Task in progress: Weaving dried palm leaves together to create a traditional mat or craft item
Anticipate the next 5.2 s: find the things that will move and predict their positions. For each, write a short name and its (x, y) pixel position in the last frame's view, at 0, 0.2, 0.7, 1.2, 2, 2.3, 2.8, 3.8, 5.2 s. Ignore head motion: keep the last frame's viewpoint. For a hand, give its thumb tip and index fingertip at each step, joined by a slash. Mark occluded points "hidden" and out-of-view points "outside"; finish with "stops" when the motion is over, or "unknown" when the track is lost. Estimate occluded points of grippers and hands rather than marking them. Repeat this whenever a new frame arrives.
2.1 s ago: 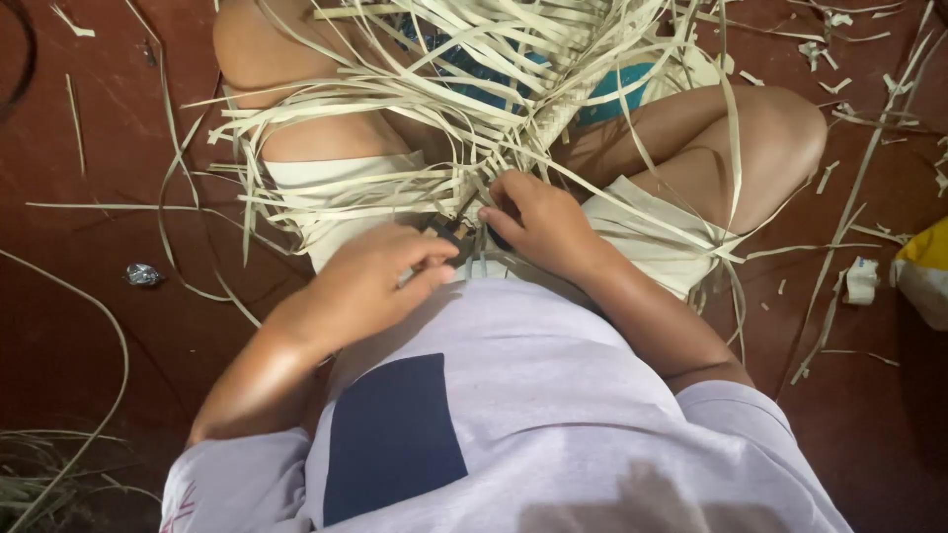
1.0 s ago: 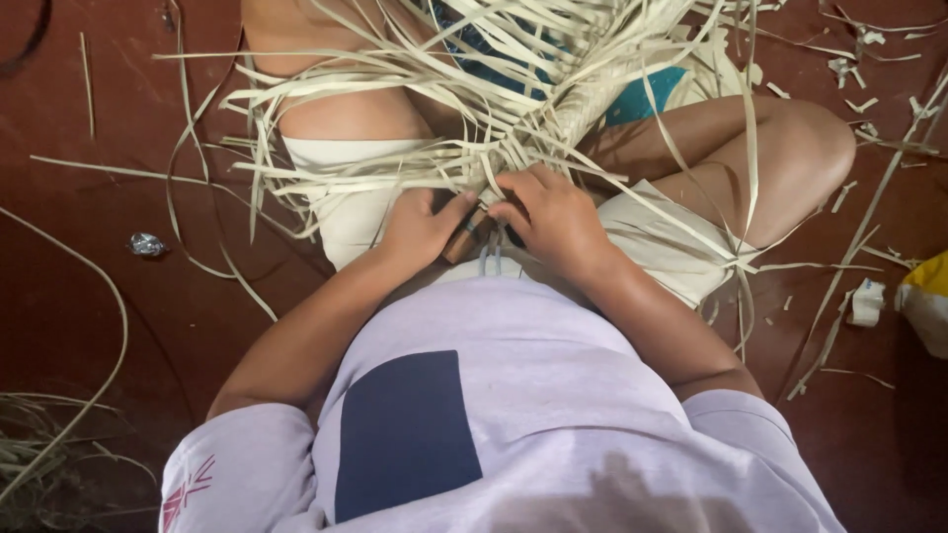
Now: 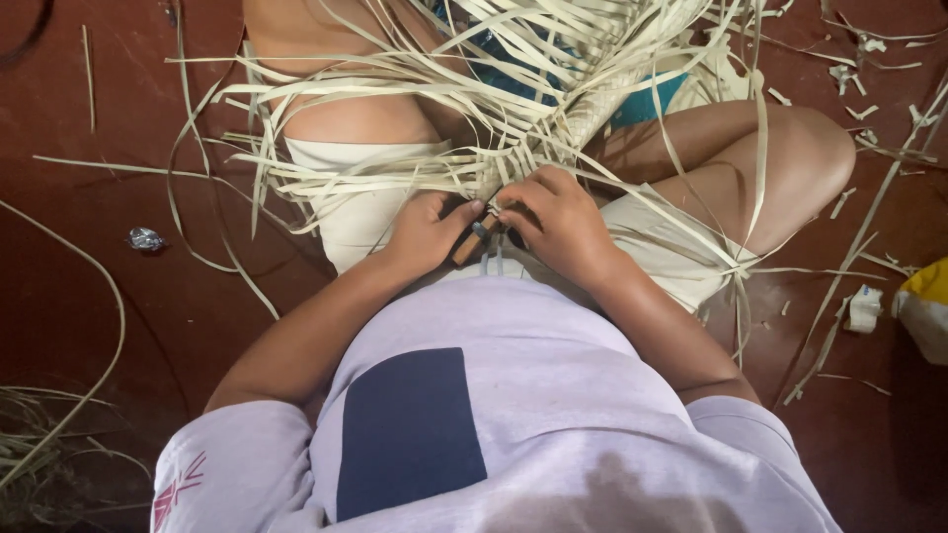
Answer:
palm leaf weaving on wooden sticks: (545, 133) (544, 131) (545, 133) (548, 132) (553, 133) (550, 136) (556, 139) (571, 107) (568, 119)
left hand: (475, 202)/(467, 228) (476, 203)/(470, 224) (473, 199)/(471, 221) (477, 199)/(473, 213) (480, 206)/(479, 226) (483, 215)/(486, 224) (473, 211)/(477, 182) (494, 157)/(493, 153) (502, 161)/(493, 161)
right hand: (501, 212)/(502, 197) (498, 210)/(498, 196) (498, 208)/(501, 195) (501, 208)/(505, 195) (508, 218)/(505, 201) (532, 206)/(529, 189) (519, 217)/(519, 201) (514, 163)/(512, 150) (516, 188)/(528, 186)

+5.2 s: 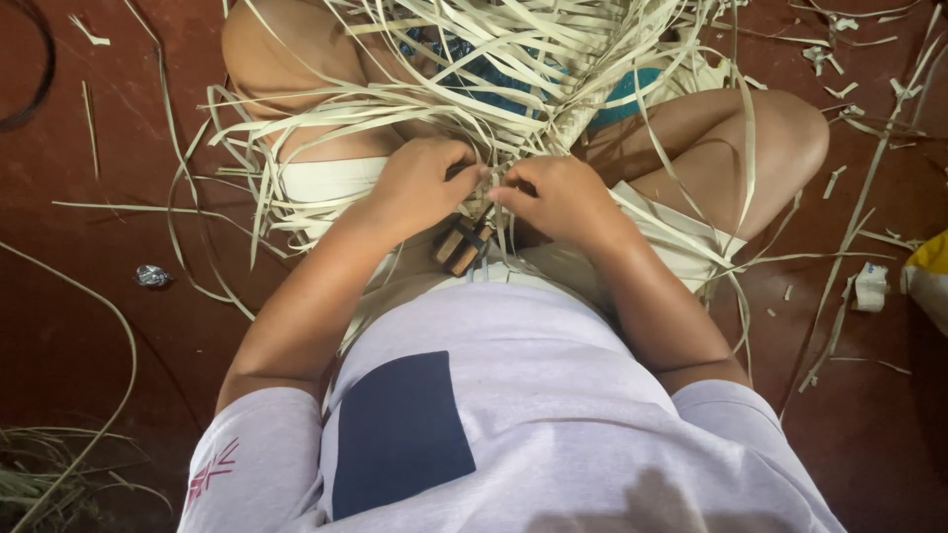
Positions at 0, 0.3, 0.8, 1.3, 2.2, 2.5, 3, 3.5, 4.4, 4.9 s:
left hand: (479, 168)/(473, 169) (480, 167)/(468, 170) (471, 166)/(466, 175) (468, 164)/(460, 180) (472, 167)/(469, 176) (473, 169)/(468, 176) (473, 168)/(473, 168) (482, 169)/(465, 178) (462, 191)/(477, 179) (337, 186)/(391, 172)
right hand: (496, 192)/(509, 189) (500, 192)/(508, 188) (499, 168)/(502, 172) (503, 164)/(503, 155) (508, 169)/(503, 163) (506, 165)/(502, 158) (492, 156)/(491, 142) (490, 199)/(494, 190) (521, 182)/(510, 169) (499, 173)/(502, 158)

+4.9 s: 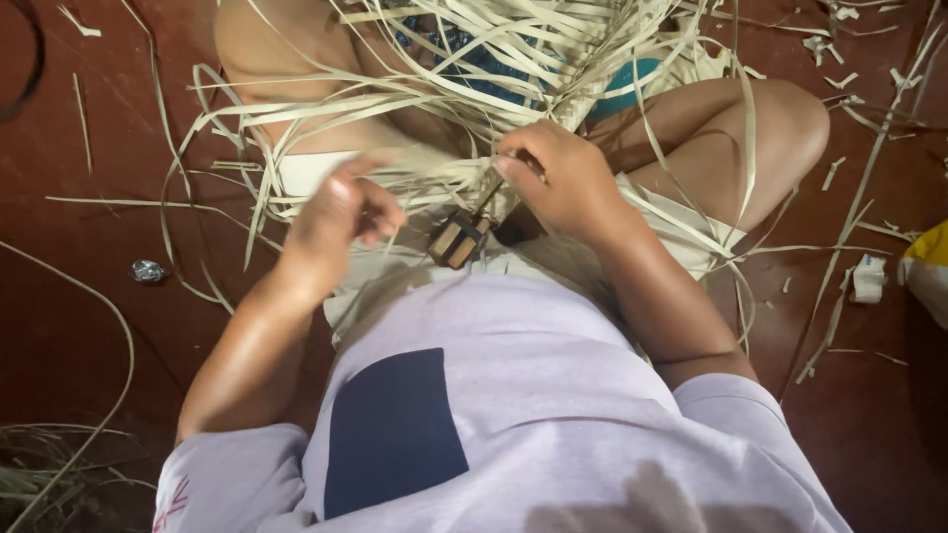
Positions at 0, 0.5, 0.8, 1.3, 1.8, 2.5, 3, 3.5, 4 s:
palm leaf weaving on wooden sticks: (539, 110) (542, 114) (543, 108) (543, 105) (540, 105) (537, 114) (549, 91) stops
left hand: (334, 176)/(389, 163) (475, 162)/(440, 150) (486, 155)/(464, 169) (483, 159)/(464, 169) (486, 156)/(468, 161) (480, 158)/(450, 173) (467, 160)/(455, 167) (478, 159)/(453, 161) (482, 161)/(465, 162)
right hand: (499, 163)/(501, 149) (501, 173)/(506, 171) (501, 160)/(505, 160) (502, 163)/(500, 157) (502, 155)/(499, 148) (584, 116)/(584, 101) (506, 153)/(506, 145) (504, 155)/(505, 145) (512, 149)/(541, 149)

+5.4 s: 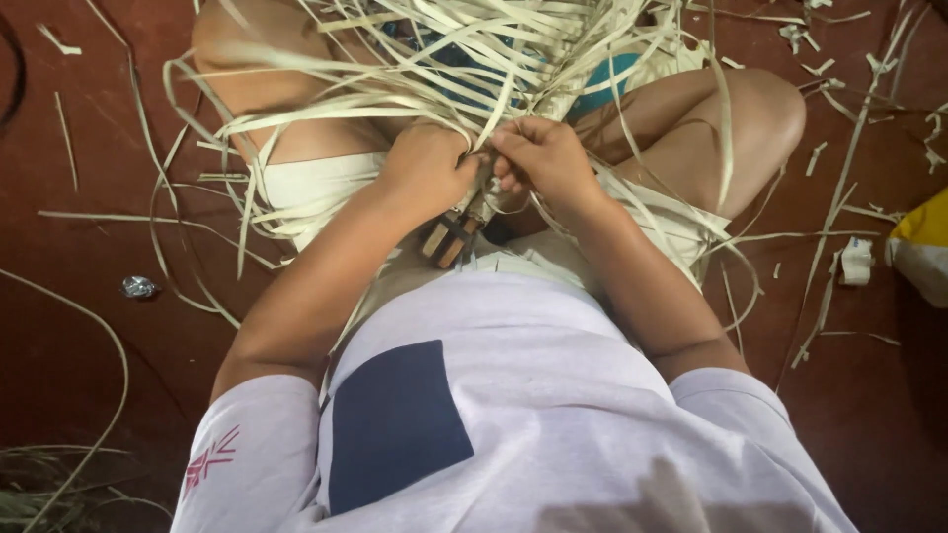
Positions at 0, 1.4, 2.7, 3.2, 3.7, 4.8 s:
left hand: (474, 151)/(455, 166) (476, 158)/(461, 163) (488, 158)/(467, 165) (487, 148)/(456, 160) (491, 130)/(449, 151) (477, 143)/(449, 170)
right hand: (500, 136)/(495, 141) (515, 176)/(519, 192) (506, 195)/(515, 211) (888, 181)/(834, 168) unknown

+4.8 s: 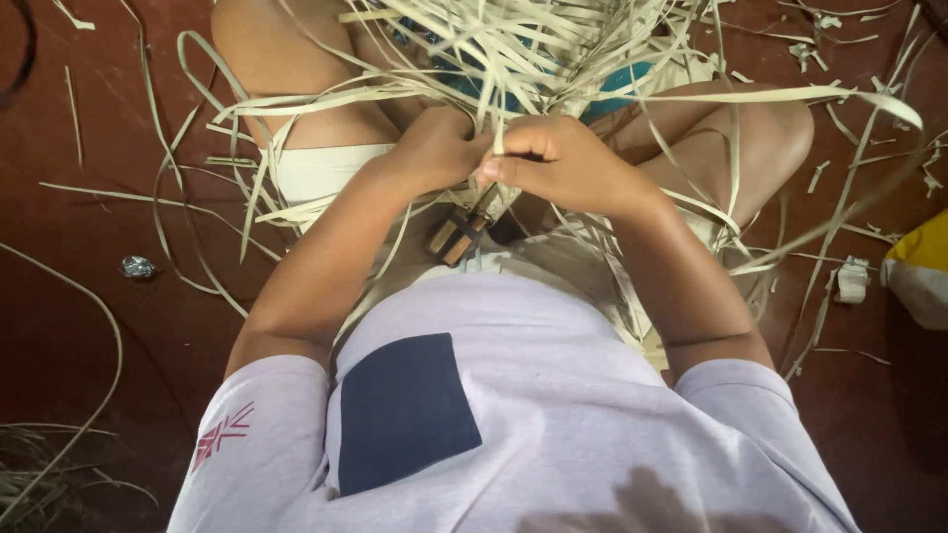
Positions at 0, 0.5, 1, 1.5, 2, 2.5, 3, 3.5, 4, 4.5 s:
palm leaf weaving on wooden sticks: (533, 101) (542, 170) (547, 91) (538, 102) (540, 99) (545, 96) (542, 108) (551, 91) (541, 111) (539, 113)
left hand: (491, 141)/(460, 166) (517, 236)/(505, 228) (474, 146)/(471, 141) (466, 146)/(464, 147) (475, 151)/(467, 149) (475, 149)/(471, 147) (479, 148)/(475, 147) (489, 150)/(484, 140) (488, 144)/(483, 155) (493, 149)/(486, 152)
right hand: (481, 166)/(509, 185) (395, 85)/(371, 83) (513, 163)/(509, 159) (496, 174)/(512, 176) (508, 154)/(511, 148) (519, 148)/(518, 138) (595, 139)/(593, 135) (505, 138)/(508, 132) (492, 188)/(497, 181) (587, 137)/(581, 124)

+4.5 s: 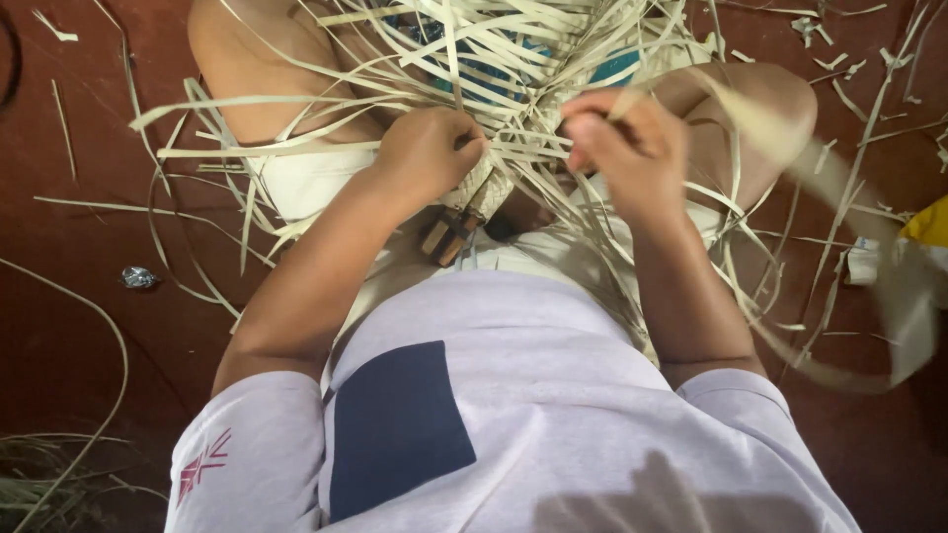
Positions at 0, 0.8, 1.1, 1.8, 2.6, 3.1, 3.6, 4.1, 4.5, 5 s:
palm leaf weaving on wooden sticks: (524, 107) (511, 103) (511, 102) (529, 85) (522, 88) (528, 99) (526, 101) (525, 96) (529, 85) (527, 86)
left hand: (479, 147)/(471, 150) (480, 144)/(470, 135) (480, 146)/(471, 144) (484, 144)/(476, 140) (489, 141)/(473, 149) (487, 142)/(473, 148) (491, 141)/(469, 151) (493, 149)/(480, 119) (496, 154)/(485, 116) (486, 145)/(484, 93)
right hand: (572, 133)/(566, 118) (524, 92)/(514, 103) (532, 105)/(530, 95) (520, 143)/(529, 141) (511, 131)/(521, 108) (506, 160)/(531, 150) (551, 227)/(554, 213) (667, 272)/(632, 257) (509, 146)/(517, 134) (520, 153)/(517, 141)

